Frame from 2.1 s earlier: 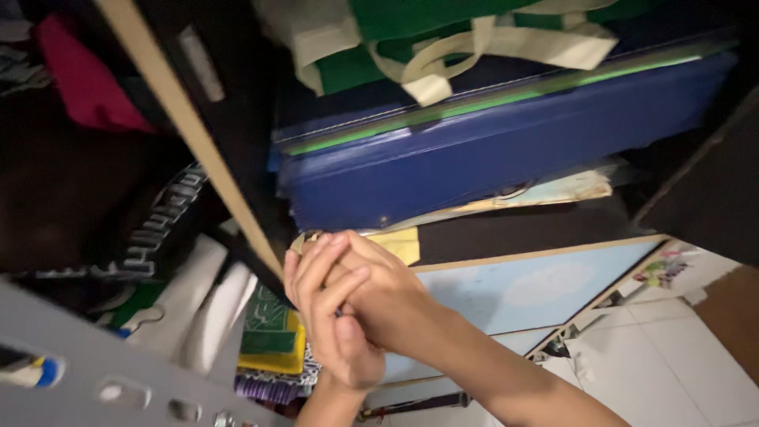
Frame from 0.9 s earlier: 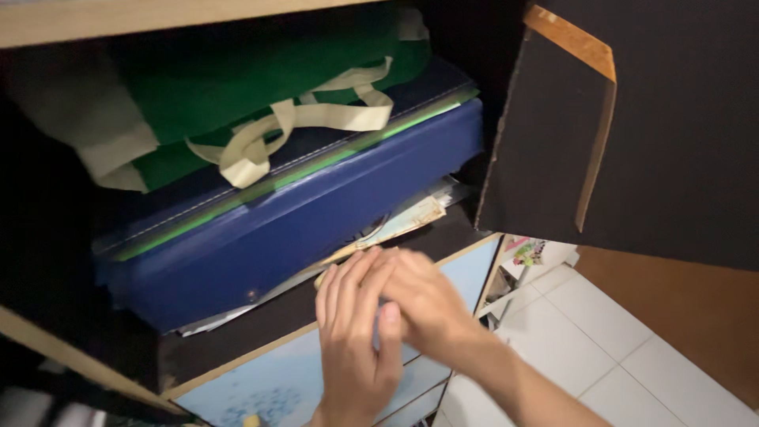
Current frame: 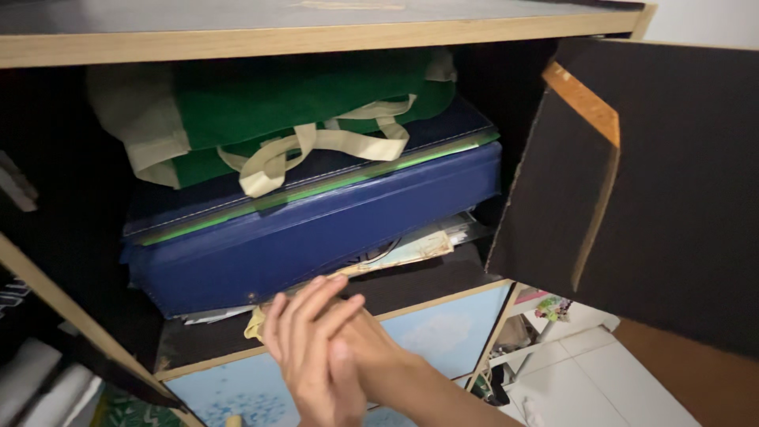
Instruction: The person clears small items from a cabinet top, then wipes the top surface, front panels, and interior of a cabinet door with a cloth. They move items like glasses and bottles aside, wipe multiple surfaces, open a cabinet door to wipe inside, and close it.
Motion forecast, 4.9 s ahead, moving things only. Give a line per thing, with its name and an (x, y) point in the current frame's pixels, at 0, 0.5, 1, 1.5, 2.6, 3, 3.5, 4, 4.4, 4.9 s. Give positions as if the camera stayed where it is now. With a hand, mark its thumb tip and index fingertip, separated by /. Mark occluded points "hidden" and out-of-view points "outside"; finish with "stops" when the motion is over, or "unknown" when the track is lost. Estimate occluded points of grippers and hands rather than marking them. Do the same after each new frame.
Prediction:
yellow cloth: (257, 324) (514, 287) (550, 258) (604, 115) (639, 223) (596, 203) (574, 219) (542, 235) (526, 296) (633, 158)
blue cabinet door with black inner face: (640, 184) (640, 184) (640, 184) (640, 184) (640, 184) (640, 184) (640, 184) (640, 184) (640, 184) outside
peeling orange edge strip: (614, 142) (614, 142) (614, 142) (614, 142) (614, 142) (593, 191) (564, 182) (507, 207) (513, 218) (531, 208)
left hand: (339, 335)/(353, 299) (489, 310)/(478, 264) (512, 258)/(498, 202) (479, 239)/(486, 213) (510, 236)/(505, 195) (519, 164)/(532, 151) (584, 119)/(557, 123) (560, 104)/(553, 141) (557, 107)/(533, 138) (603, 141)/(584, 99)
right hand: (322, 349)/(309, 308) (545, 314)/(513, 281) (532, 285)/(520, 258) (576, 182)/(596, 149) (748, 180)/(623, 183) (581, 155)/(568, 158) (555, 194)/(558, 192) (507, 214)/(525, 209) (499, 245)/(497, 263) (567, 168)/(607, 109)

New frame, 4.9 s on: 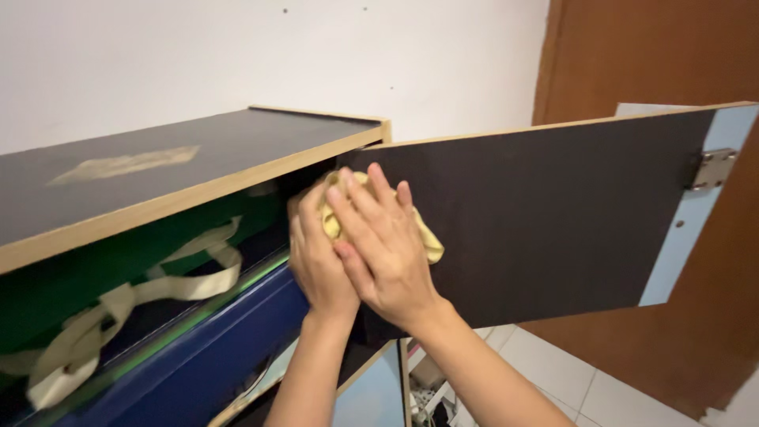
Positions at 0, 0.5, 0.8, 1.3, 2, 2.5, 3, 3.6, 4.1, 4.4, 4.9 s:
yellow cloth: (374, 217) (398, 174) (628, 119) (376, 197) (475, 164) (606, 196) (378, 250) (644, 240) (409, 298) (467, 281) (527, 269)
blue cabinet door with black inner face: (528, 225) (512, 224) (506, 226) (514, 234) (486, 227) (483, 218) (493, 216) (478, 214) (491, 216) (482, 222) (477, 225)
peeling orange edge strip: (330, 277) (339, 263) (340, 261) (336, 257) (320, 246) (309, 241) (312, 236) (311, 238) (330, 248) stops
left hand: (357, 205)/(330, 179) (356, 228)/(314, 200) (368, 230)/(321, 200) (346, 242)/(325, 221) (331, 235)/(320, 229) (322, 225)/(312, 221) (324, 228)/(313, 220) (323, 231)/(312, 228) (341, 225)/(314, 217) (346, 231)/(319, 222) (344, 236)/(318, 229)
right hand: (335, 239)/(337, 189) (433, 188)/(424, 171) (632, 118)/(641, 93) (390, 224)/(389, 207) (467, 192)/(467, 174) (616, 187)/(623, 168) (375, 280)/(366, 258) (650, 228)/(654, 218) (378, 327)/(372, 312) (477, 299)/(478, 290) (524, 296)/(531, 269)

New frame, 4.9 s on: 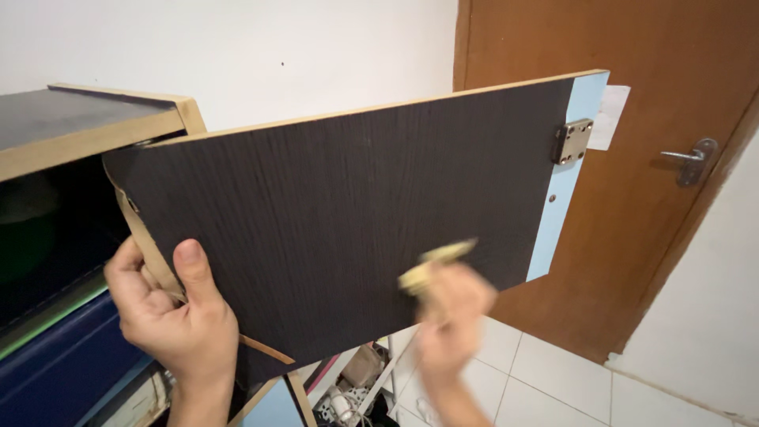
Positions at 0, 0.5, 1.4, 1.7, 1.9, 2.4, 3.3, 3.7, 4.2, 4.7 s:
yellow cloth: (433, 268) (391, 231) (317, 234) (534, 188) (425, 160) (373, 383) outside outside outside (343, 352)
blue cabinet door with black inner face: (362, 225) (365, 232) (364, 229) (367, 225) (375, 234) (384, 224) (384, 224) (384, 224) (384, 224) (368, 205)
peeling orange edge strip: (164, 273) (157, 282) (144, 280) (139, 279) (140, 281) (124, 282) outside stops
left hand: (190, 250)/(160, 241) (187, 249)/(158, 244) (180, 246)/(151, 238) (176, 247)/(152, 240) (179, 250)/(152, 235) (149, 274)/(90, 235) outside outside outside outside
right hand: (432, 298)/(435, 269) (417, 266)/(400, 249) (352, 252)/(336, 240) (530, 188)/(552, 154) (411, 183)/(415, 150) (376, 386)/(361, 366) outside outside/(125, 416) outside/(164, 389) (356, 312)/(339, 315)

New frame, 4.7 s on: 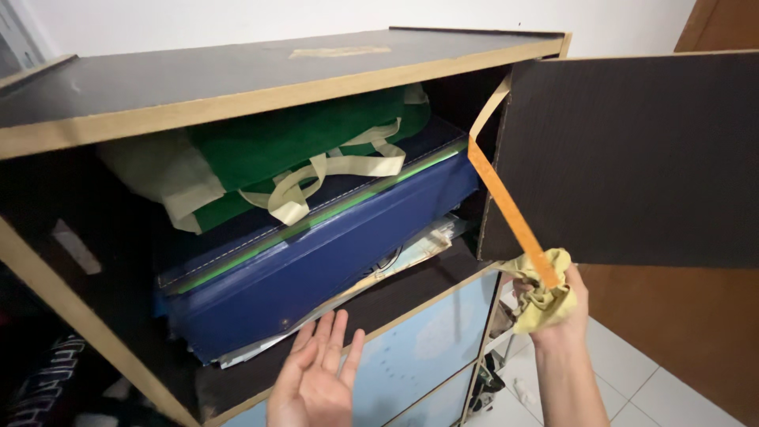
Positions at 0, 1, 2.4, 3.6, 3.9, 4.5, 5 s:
yellow cloth: (541, 291) hidden outside outside outside outside outside
blue cabinet door with black inner face: (634, 160) (626, 319) (311, 337) stops
blue cloud-patterned cabinet door: (409, 350) (409, 350) (409, 350) (409, 350) (409, 350) (409, 350) (433, 398)
left hand: (305, 340)/(310, 327) (307, 404)/(343, 317) outside outside outside outside outside
right hand: (563, 261)/(547, 259) (500, 337)/(498, 314) (331, 407)/(324, 397) outside outside outside outside

